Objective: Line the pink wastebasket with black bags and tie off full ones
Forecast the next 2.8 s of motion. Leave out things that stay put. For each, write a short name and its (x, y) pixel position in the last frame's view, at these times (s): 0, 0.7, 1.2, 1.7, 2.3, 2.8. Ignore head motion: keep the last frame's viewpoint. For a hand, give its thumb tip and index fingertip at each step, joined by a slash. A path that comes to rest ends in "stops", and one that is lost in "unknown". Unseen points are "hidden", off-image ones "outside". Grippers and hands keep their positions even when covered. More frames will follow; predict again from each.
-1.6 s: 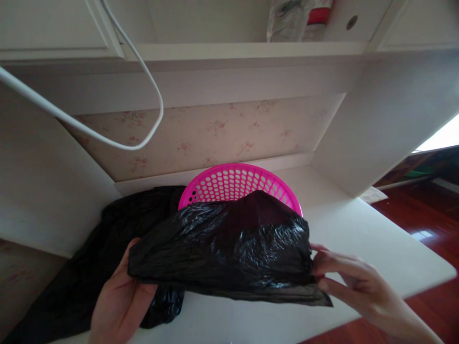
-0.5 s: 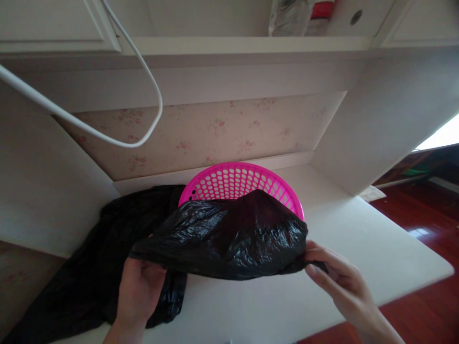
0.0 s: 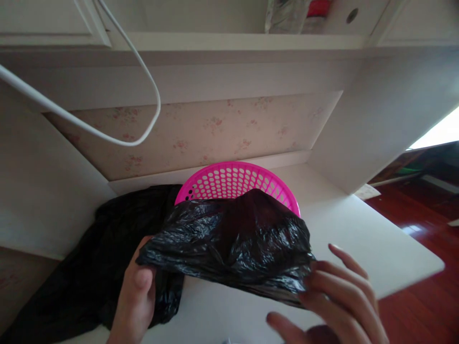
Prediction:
black trash bag: (229, 244) (232, 239) (235, 237) (232, 234) (233, 227) (237, 225)
right hand: (272, 297)/(289, 294) (304, 247)/(303, 240) (307, 211)/(303, 204) (303, 222)/(299, 219) (285, 179)/(281, 179) (266, 165)/(265, 174)

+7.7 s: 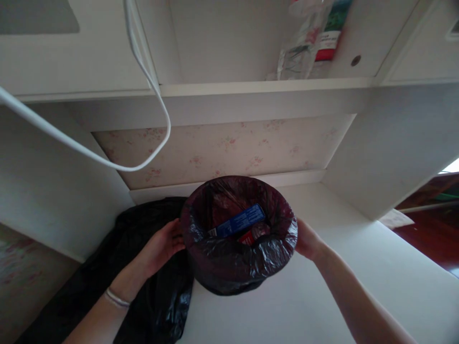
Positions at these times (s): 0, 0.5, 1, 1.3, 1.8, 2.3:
black trash bag: (238, 234) (238, 231) (240, 232) (239, 229) (239, 226) (236, 225)
left hand: (181, 218)/(186, 223) (193, 217)/(197, 220) (188, 189)/(189, 185) (192, 192)/(193, 186) (192, 181)/(193, 174) (167, 190)/(162, 178)

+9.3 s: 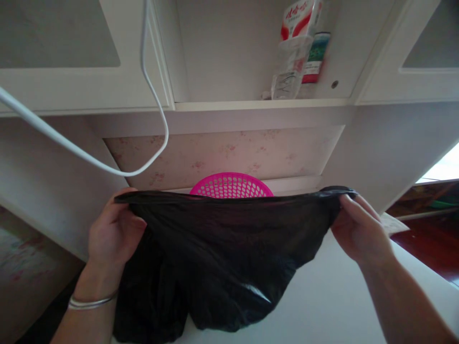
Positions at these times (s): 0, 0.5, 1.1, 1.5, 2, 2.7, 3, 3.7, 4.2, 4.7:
black trash bag: (231, 250) (241, 265) (237, 256) (239, 245) (240, 251) (240, 256) (244, 253) (244, 284) (248, 300) (258, 315)
left hand: (128, 201)/(130, 190) (130, 216)/(128, 210) (122, 191)/(116, 186) (117, 177)/(109, 171) (103, 184)/(135, 182) (167, 200)/(167, 199) (158, 199)/(168, 196) (212, 214)/(202, 217) (218, 240)/(221, 223) (272, 304)/(278, 267)
right hand: (338, 197)/(334, 197) (329, 194)/(333, 192) (320, 210)/(323, 207) (373, 170)/(347, 177) (340, 169)/(322, 183) (323, 227)/(305, 214) (334, 204)/(305, 205) (286, 238)/(270, 237) (254, 245)/(249, 235) (249, 282)/(252, 267)

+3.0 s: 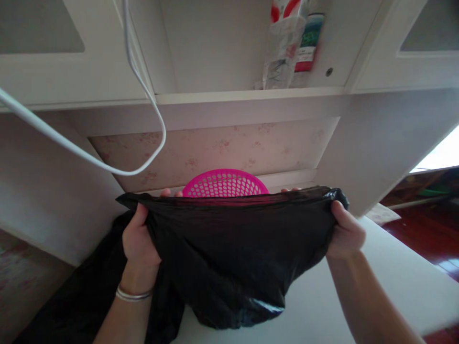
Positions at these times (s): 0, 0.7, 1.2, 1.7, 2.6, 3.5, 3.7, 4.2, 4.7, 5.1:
black trash bag: (237, 253) (235, 288) (239, 304) (250, 321) (250, 310) (240, 315) (238, 315) (237, 323) (245, 327) (251, 322)
left hand: (147, 200)/(156, 196) (202, 214)/(191, 217) (208, 241)/(212, 223) (264, 307)/(271, 267) (252, 263)/(262, 261) (241, 283)/(252, 272) (235, 277)/(243, 269) (234, 286)/(241, 292) (241, 292)/(245, 293) (241, 283)/(246, 288)
right hand: (329, 199)/(299, 201) (279, 237)/(263, 236) (247, 244)/(242, 235) (240, 286)/(243, 269) (270, 235)/(268, 245) (245, 273)/(242, 268) (242, 266)/(241, 273) (262, 279)/(231, 254) (259, 295)/(244, 243) (265, 263)/(256, 266)

